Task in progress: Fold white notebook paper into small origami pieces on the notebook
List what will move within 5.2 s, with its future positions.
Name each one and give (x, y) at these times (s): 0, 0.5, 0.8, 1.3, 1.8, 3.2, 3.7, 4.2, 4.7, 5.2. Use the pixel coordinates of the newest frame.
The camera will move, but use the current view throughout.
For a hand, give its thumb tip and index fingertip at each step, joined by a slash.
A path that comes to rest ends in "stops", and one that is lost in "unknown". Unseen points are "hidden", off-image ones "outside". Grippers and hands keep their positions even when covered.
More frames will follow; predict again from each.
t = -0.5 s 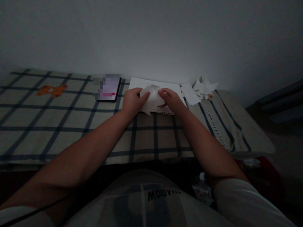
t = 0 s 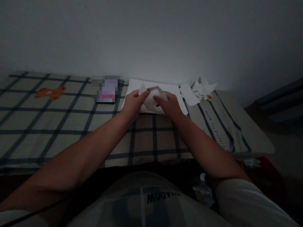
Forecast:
white folded origami paper: (153, 97) (155, 95) (155, 95) (154, 92) (152, 90) (154, 92) (154, 92) (155, 92) (154, 89) (151, 90)
left hand: (151, 90)/(149, 93) (152, 91)/(153, 94) (154, 93)/(150, 98) (151, 94)/(147, 99) (150, 93)/(147, 97) (151, 96)/(149, 101) (149, 89)/(150, 97) (150, 90)/(150, 96) (153, 92)/(150, 98) (151, 92)/(148, 95)
right hand: (152, 95)/(155, 99) (152, 94)/(155, 101) (151, 95)/(156, 100) (152, 95)/(155, 98) (155, 93)/(157, 92) (158, 98)/(158, 96) (156, 99)/(152, 97) (156, 99)/(152, 97) (158, 94)/(156, 93) (158, 98)/(153, 98)

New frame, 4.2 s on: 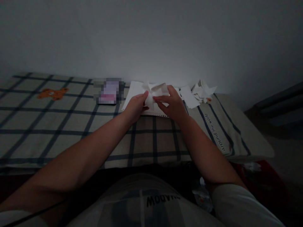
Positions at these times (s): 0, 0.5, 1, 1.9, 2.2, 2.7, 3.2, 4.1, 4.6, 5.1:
left hand: (151, 92)/(150, 98) (154, 94)/(150, 100) (152, 94)/(149, 98) (154, 96)/(149, 98) (151, 95)/(149, 97) (154, 98)/(152, 102) (154, 100)/(152, 104) (154, 100)/(152, 103) (153, 99)/(149, 106) (154, 100)/(150, 106)
right hand: (157, 101)/(153, 99) (158, 97)/(157, 95) (158, 100)/(154, 100) (154, 103)/(152, 101) (162, 96)/(160, 85) (154, 99)/(157, 106) stops

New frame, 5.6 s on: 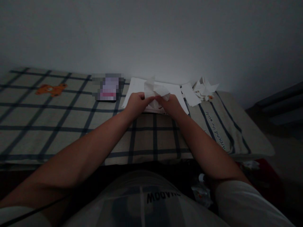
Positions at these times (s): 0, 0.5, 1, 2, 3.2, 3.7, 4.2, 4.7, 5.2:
white folded origami paper: (155, 91) (155, 91) (153, 91) (152, 89) (151, 85) (150, 86) (152, 86) stops
left hand: (155, 98)/(150, 103) (154, 98)/(150, 103) (154, 97)/(151, 101) (152, 95)/(149, 100) (152, 93)/(149, 94) (154, 94)/(152, 94) (153, 97)/(150, 101) stops
right hand: (154, 96)/(157, 102) (155, 95)/(158, 101) (153, 96)/(156, 101) (155, 94)/(158, 100) (164, 82)/(158, 90) (157, 92)/(155, 100) (152, 96)/(155, 102) (152, 99)/(156, 103) (152, 99)/(157, 106)

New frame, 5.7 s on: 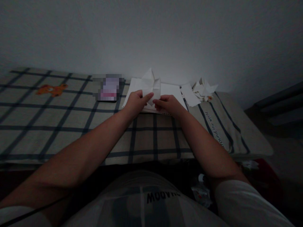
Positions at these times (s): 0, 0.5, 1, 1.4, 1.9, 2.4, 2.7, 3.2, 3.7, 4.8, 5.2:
left hand: (153, 94)/(149, 100) (155, 97)/(149, 101) (154, 97)/(150, 100) (155, 97)/(150, 100) (155, 97)/(150, 101) (156, 98)/(151, 101) (156, 98)/(152, 101) (154, 94)/(152, 95) (154, 96)/(151, 97) (155, 102)/(153, 102) (154, 97)/(150, 101)
right hand: (152, 101)/(156, 107) (152, 103)/(155, 106) (150, 104)/(154, 108) (151, 103)/(155, 110) (151, 103)/(154, 109) (153, 103)/(156, 110) (154, 103)/(157, 110) (152, 101)/(154, 106) (151, 102)/(154, 107) (155, 96)/(158, 101) (155, 96)/(159, 101)

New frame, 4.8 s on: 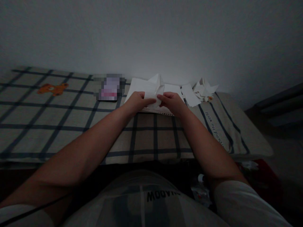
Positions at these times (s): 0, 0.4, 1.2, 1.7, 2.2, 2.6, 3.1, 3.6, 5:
left hand: (156, 102)/(153, 102) (154, 97)/(150, 101) (152, 95)/(151, 97) (153, 97)/(149, 101) (154, 98)/(152, 99) (153, 100)/(151, 99) (153, 96)/(150, 96) (154, 93)/(150, 98) (155, 98)/(152, 101)
right hand: (156, 96)/(158, 101) (156, 96)/(160, 101) (159, 92)/(160, 99) (155, 96)/(157, 101) (157, 94)/(158, 99) (157, 94)/(158, 99) (160, 90)/(157, 95) (153, 99)/(155, 90) (156, 94)/(157, 91)

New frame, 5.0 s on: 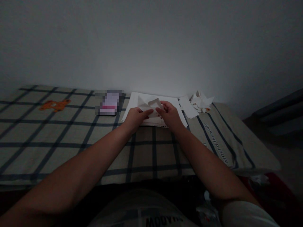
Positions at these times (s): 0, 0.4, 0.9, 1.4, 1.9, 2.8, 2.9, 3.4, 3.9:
right hand: (154, 107)/(156, 104) (154, 108)/(155, 103) (153, 108)/(154, 103) (152, 109)/(155, 108) (154, 108)/(156, 107) (153, 107)/(156, 114) (152, 107)/(156, 114) (152, 107)/(153, 112) (153, 106)/(156, 113)

